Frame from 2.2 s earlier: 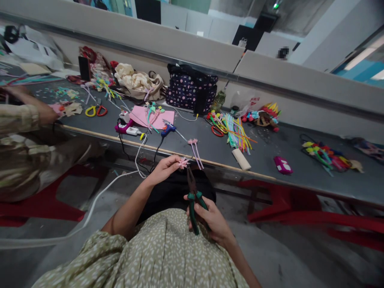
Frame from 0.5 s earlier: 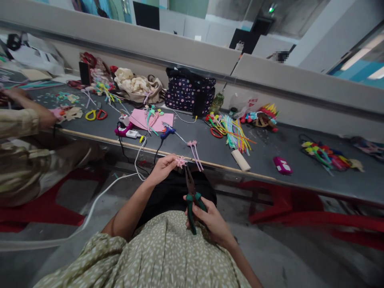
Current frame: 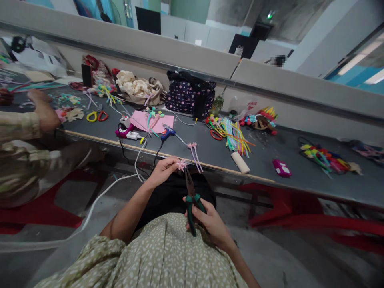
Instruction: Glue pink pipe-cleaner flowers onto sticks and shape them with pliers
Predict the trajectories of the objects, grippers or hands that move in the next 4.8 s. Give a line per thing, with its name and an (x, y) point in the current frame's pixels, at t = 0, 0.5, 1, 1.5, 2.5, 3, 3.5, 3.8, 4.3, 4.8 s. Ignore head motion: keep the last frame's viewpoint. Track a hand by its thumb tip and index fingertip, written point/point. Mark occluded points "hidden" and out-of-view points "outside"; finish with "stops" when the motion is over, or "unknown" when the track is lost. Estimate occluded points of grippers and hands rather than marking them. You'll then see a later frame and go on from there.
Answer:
left hand: (180, 165)/(183, 167) (180, 165)/(183, 167) (179, 164)/(182, 168) (179, 166)/(182, 169) (178, 166)/(181, 169) (178, 164)/(182, 166) (180, 169)/(184, 171) (181, 171)/(184, 175) (182, 170)/(185, 172) (181, 170)/(184, 172)

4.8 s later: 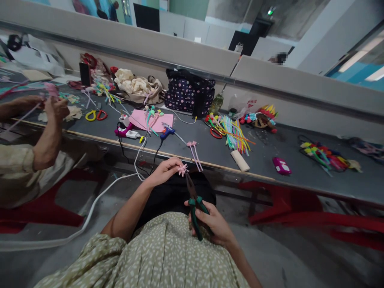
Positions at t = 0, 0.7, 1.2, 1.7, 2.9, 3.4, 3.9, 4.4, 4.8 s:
pink pipe-cleaner flower on a stick: (183, 170) (183, 170) (175, 161) (175, 160) (180, 163) (179, 164) (180, 165) (180, 164) (180, 162)
left hand: (181, 169)/(184, 171) (181, 169)/(184, 169) (175, 163)/(174, 161) (176, 163)/(174, 159) (181, 167)/(179, 165) (182, 168)/(180, 165) (182, 169)/(182, 165) (180, 165)/(181, 162) (180, 165)/(180, 163)

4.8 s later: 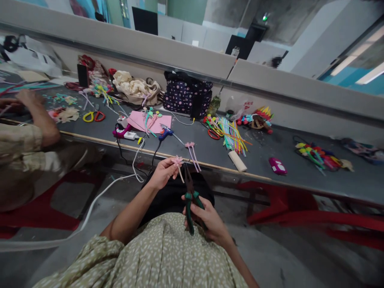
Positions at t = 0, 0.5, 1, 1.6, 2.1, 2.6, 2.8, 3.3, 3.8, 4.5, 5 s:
pink pipe-cleaner flower on a stick: (178, 162) (178, 162) (177, 164) (176, 166) (175, 163) (172, 152) (169, 149) (156, 136) (155, 131) (159, 126) (157, 122)
green-handled pliers: (191, 195) (190, 196) (191, 198) (191, 200) (191, 200) (203, 166) (200, 155) (202, 146) (199, 139) stops
blue hot glue gun: (166, 132) (166, 132) (166, 132) (166, 132) (166, 132) (166, 132) (166, 132) (166, 132) (166, 132) (164, 131) (180, 122)
left hand: (178, 166)/(178, 164) (180, 167)/(180, 165) (178, 170)/(178, 166) (177, 170)/(177, 168) (175, 166)/(177, 164) (173, 154)/(175, 155) (170, 150)/(172, 152) (157, 136)/(159, 139) (156, 131)/(157, 134) (160, 125)/(161, 129) (158, 121)/(159, 124)
right hand: (190, 204)/(183, 198) (189, 204)/(182, 197) (191, 209)/(183, 202) (191, 211)/(183, 203) (192, 210)/(183, 202) (201, 171)/(201, 170) (200, 157)/(202, 159) (203, 146)/(204, 146) (172, 137)/(171, 137) (164, 128)/(163, 133) (173, 120)/(173, 121)

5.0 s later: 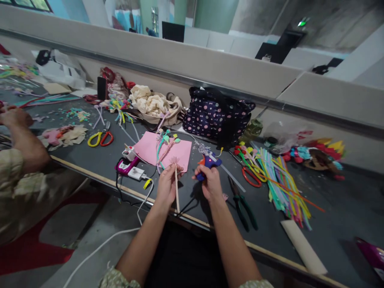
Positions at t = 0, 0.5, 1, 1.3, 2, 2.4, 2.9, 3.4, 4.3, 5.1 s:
pink pipe-cleaner flower on a stick: (175, 164) (184, 166) (186, 167) (188, 168) (188, 170) (188, 169) (188, 170) (189, 170) (188, 170) (171, 169)
blue hot glue gun: (208, 162) (214, 182) (208, 187) (208, 187) (211, 189) (210, 192) (209, 191) (211, 190) (210, 191) (204, 168)
left hand: (177, 165)/(178, 167) (185, 167)/(186, 170) (187, 169)/(188, 173) (189, 170)/(189, 176) (189, 171)/(188, 175) (188, 172)/(187, 174) (188, 173)/(189, 176) (188, 173)/(189, 177) (187, 173)/(188, 177) (172, 173)/(173, 176)
right hand: (200, 165)/(200, 164) (204, 188)/(202, 187) (200, 194)/(198, 191) (200, 194)/(198, 193) (203, 198)/(202, 195) (203, 202)/(203, 197) (202, 201)/(202, 197) (203, 199)/(202, 196) (203, 200)/(202, 195) (194, 174)/(194, 172)

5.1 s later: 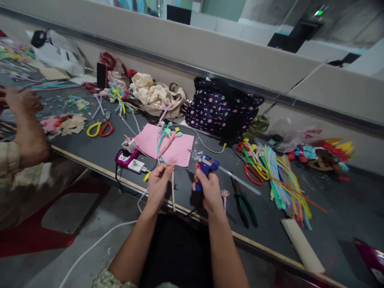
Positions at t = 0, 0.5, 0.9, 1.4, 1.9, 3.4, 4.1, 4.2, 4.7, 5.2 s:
pink pipe-cleaner flower on a stick: (172, 163) (166, 166) (182, 185) (220, 245) outside outside outside outside outside outside
green-handled pliers: (241, 198) (241, 198) (241, 198) (241, 198) (241, 198) (241, 198) (244, 204) (248, 211) outside outside
blue hot glue gun: (206, 164) (187, 155) (188, 157) stops
left hand: (173, 167)/(174, 171) (167, 170)/(168, 171) (182, 189)/(182, 193) (221, 255)/(214, 257) outside outside outside outside outside outside
right hand: (196, 170)/(195, 167) (182, 160)/(184, 157) (195, 187)/(192, 185) (237, 253)/(229, 250) outside outside (242, 213)/(247, 204) (246, 218)/(247, 214) outside outside

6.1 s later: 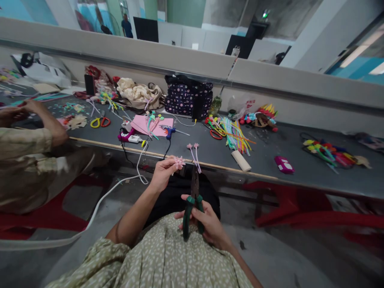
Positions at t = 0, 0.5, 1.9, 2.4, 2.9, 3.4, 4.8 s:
right hand: (192, 208)/(183, 197) (191, 212)/(181, 202) (191, 209)/(182, 205) (190, 207)/(183, 204) (190, 207)/(185, 201) (195, 207)/(187, 205) (192, 207)/(185, 206)

